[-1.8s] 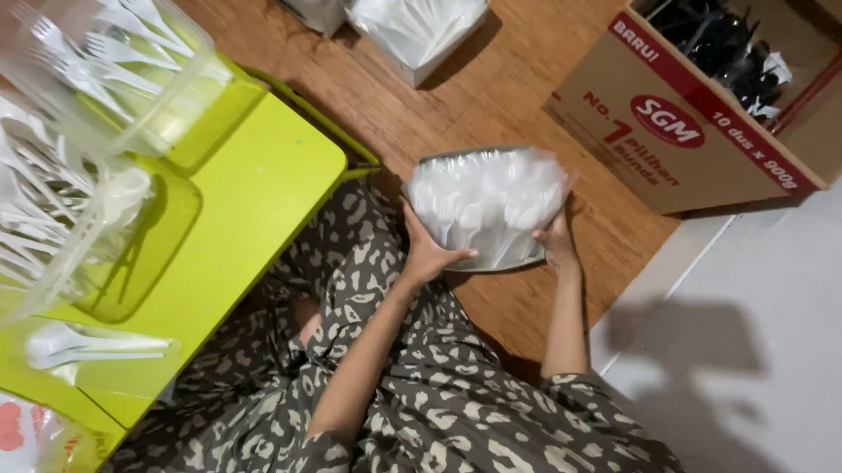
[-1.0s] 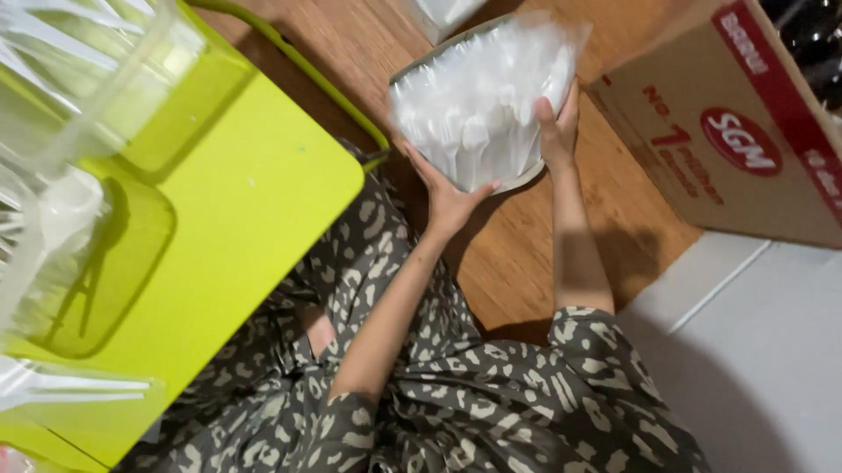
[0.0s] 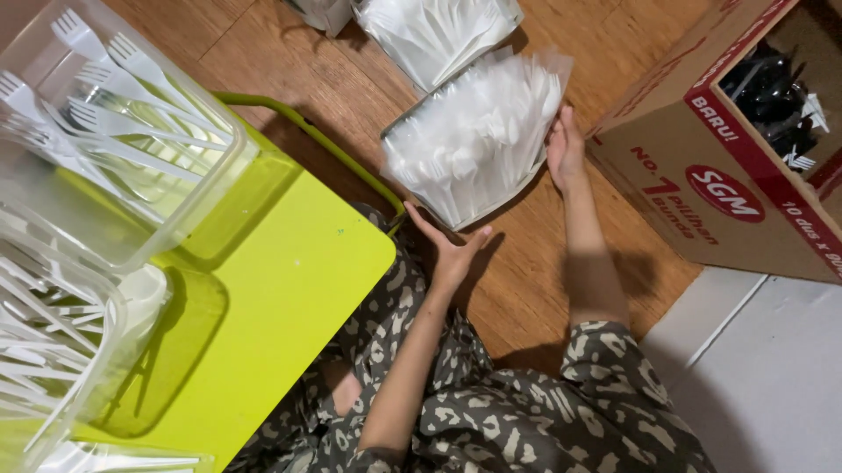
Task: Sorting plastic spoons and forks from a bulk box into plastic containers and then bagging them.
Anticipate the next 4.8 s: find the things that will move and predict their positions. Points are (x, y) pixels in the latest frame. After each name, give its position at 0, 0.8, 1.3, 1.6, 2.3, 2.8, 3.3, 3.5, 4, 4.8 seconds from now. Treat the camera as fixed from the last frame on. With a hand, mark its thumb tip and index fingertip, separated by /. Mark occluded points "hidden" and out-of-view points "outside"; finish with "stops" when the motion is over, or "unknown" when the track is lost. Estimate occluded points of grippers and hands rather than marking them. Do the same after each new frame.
bagged spoon and fork set: (125, 461) (125, 461) (125, 461) (125, 461) (125, 461) (125, 461) (125, 461) (125, 461) outside (362, 412)
left hand: (495, 230)/(409, 203) (481, 228)/(422, 201) (476, 239)/(457, 216) (477, 239)/(459, 217) (478, 239)/(461, 217) (482, 247)/(483, 217) (474, 255)/(476, 217) (460, 322)/(453, 311) outside (361, 441)/(347, 416)
right hand: (570, 102)/(556, 88) (516, 172)/(533, 132) (532, 160)/(538, 149) (533, 158)/(552, 138) (511, 157)/(540, 130) (516, 164)/(576, 131) (493, 236)/(534, 222) (435, 297)/(475, 282) outside (393, 431)/(385, 389)

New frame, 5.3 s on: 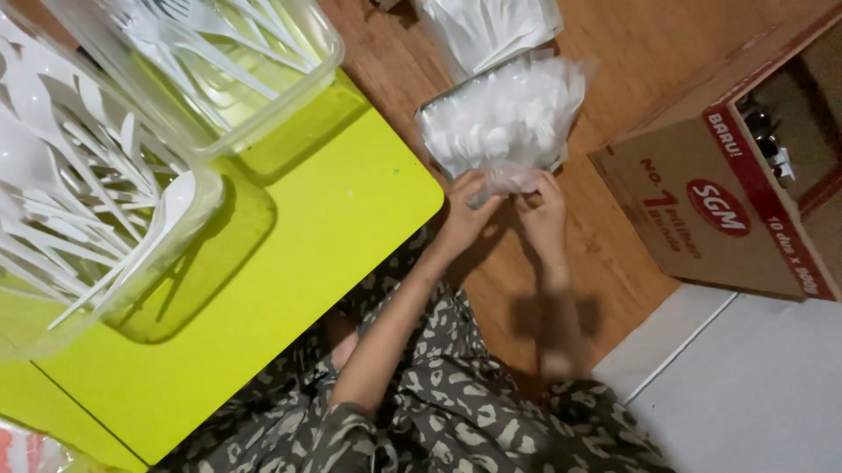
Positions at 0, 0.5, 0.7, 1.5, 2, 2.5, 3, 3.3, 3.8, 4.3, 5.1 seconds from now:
bagged spoon and fork set: (507, 180) (495, 168) (501, 163) hidden hidden hidden hidden hidden hidden hidden hidden
SGM cardboard box: (737, 164) (737, 164) (737, 164) (805, 137) (759, 200) (736, 266) (755, 344) (692, 286) (675, 291) stops
left hand: (501, 196)/(500, 181) (493, 196)/(472, 164) (496, 196)/(474, 162) (496, 201)/(494, 162) (495, 207)/(476, 173) (513, 240)/(503, 210) (637, 320)/(636, 312) (550, 275)/(538, 268) (560, 291)/(554, 257) (563, 283)/(554, 249) (567, 279)/(561, 241)
right hand: (511, 193)/(517, 184) (511, 193)/(533, 170) (512, 201)/(537, 180) (756, 189)/(794, 199) (687, 241)/(708, 269) (591, 316)/(619, 310) (582, 446)/(617, 402) (663, 301)/(641, 262) (667, 231)/(672, 227) (630, 239)/(636, 241) (665, 236)/(665, 186)

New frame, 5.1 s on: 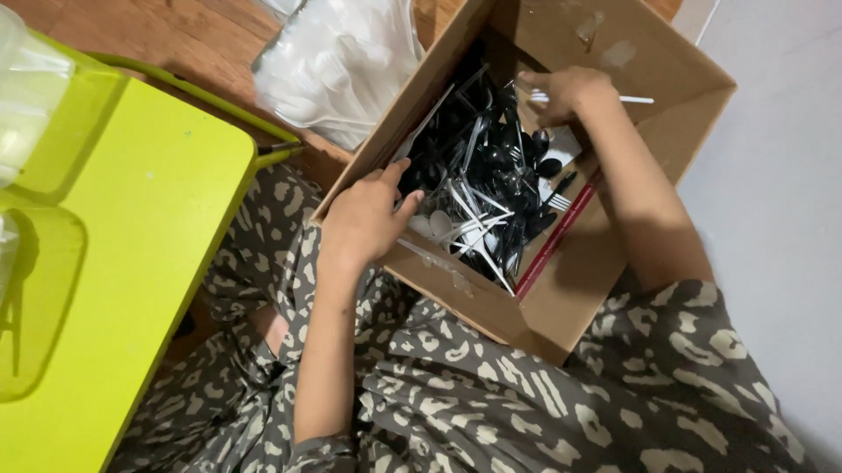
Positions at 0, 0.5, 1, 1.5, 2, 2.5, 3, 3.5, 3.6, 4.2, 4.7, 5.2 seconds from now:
bunch of white plastic forks: (585, 99) (567, 166) (573, 91) (584, 66) (566, 151) (563, 158) (577, 92) (546, 53) (537, 63) (492, 169) (473, 179) (475, 160)
right hand: (545, 126)/(527, 78) (546, 204)/(559, 195) (550, 112)/(555, 102) (556, 62)/(548, 44) (553, 164)/(556, 164) (538, 169)/(538, 167) (539, 116)/(545, 115) outside (524, 12)/(505, 24) (473, 207)/(473, 201) (446, 196)/(451, 202) (437, 196)/(449, 203)

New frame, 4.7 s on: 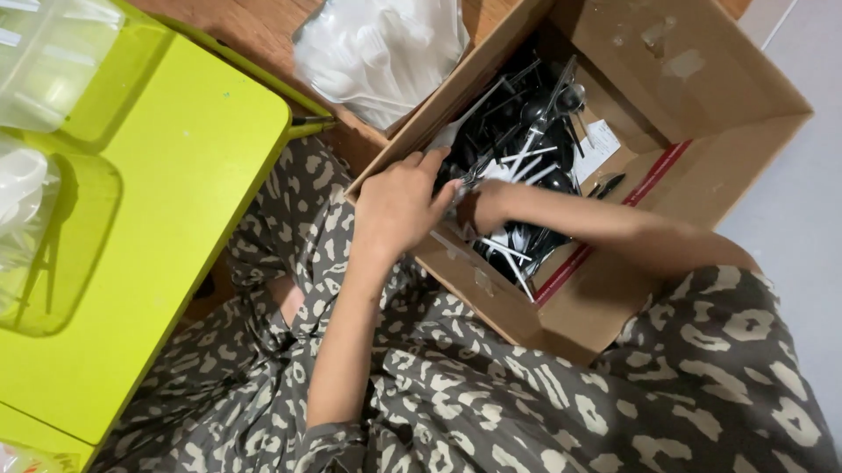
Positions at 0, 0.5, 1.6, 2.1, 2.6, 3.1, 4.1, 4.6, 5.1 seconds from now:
bunch of white plastic forks: (510, 176) (514, 157) (541, 86) (563, 83) (544, 131) (531, 151) (528, 130) (516, 169) (516, 159)
right hand: (481, 192)/(485, 198) (471, 190)/(483, 198) (527, 83)/(520, 82) (546, 87)/(553, 88) (509, 132)/(488, 121) (487, 174)/(494, 172) (492, 114)/(507, 126) (474, 164)/(488, 164) (479, 179)/(486, 180)

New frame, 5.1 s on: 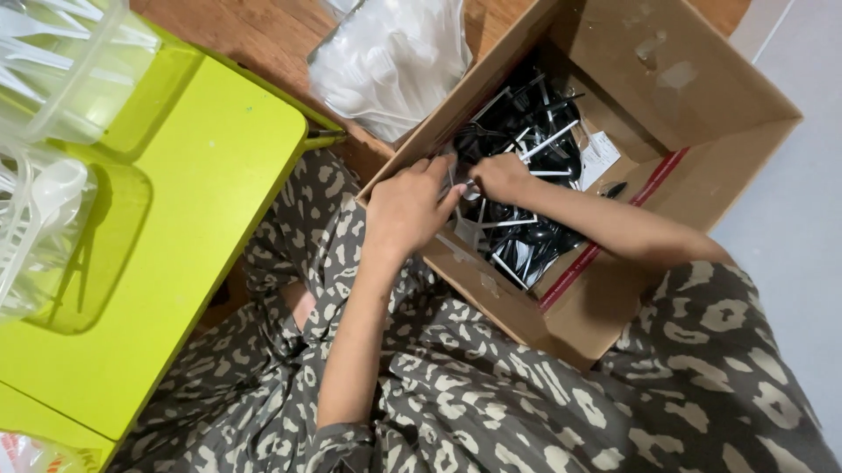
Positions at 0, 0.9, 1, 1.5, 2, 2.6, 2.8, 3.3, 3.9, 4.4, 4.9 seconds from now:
bunch of white plastic forks: (516, 168) (502, 160) (497, 172) (402, 134) (398, 125) (404, 121) stops
left hand: (457, 189)/(447, 159) (505, 224)/(477, 177) (524, 229)/(513, 182) (433, 140)/(440, 151) (426, 137)/(434, 159) (427, 131)/(433, 154) (434, 131)/(438, 155) stops
right hand: (480, 188)/(487, 189) (473, 164)/(466, 159) (460, 152)/(444, 148) (517, 99)/(501, 92) (575, 122)/(579, 118) (463, 229)/(454, 213) (493, 186)/(486, 181) (511, 146)/(509, 136) (494, 183)/(488, 183) (529, 198)/(518, 181) (477, 178)/(478, 182)

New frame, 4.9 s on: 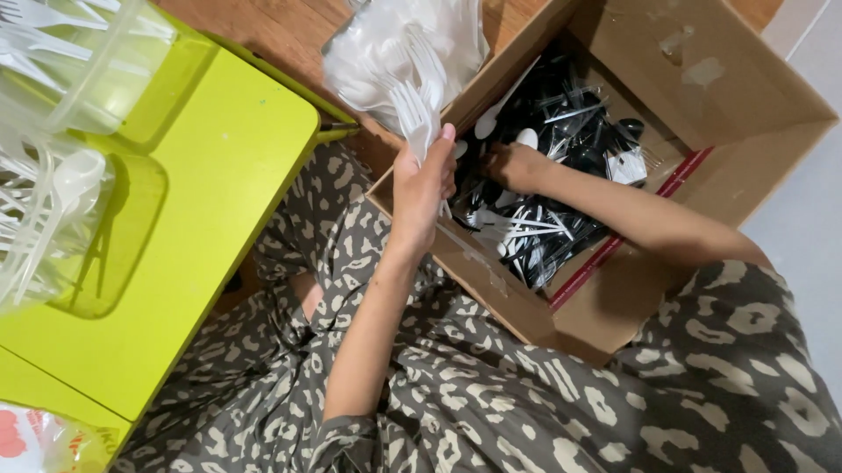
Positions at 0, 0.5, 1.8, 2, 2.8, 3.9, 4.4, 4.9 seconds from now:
right hand: (491, 168)/(492, 173) (487, 165)/(491, 171) (483, 190)/(495, 189) (486, 194)/(492, 187) (471, 174)/(472, 170) (468, 174)/(471, 158) (478, 222)/(476, 196) (476, 211)/(475, 198)

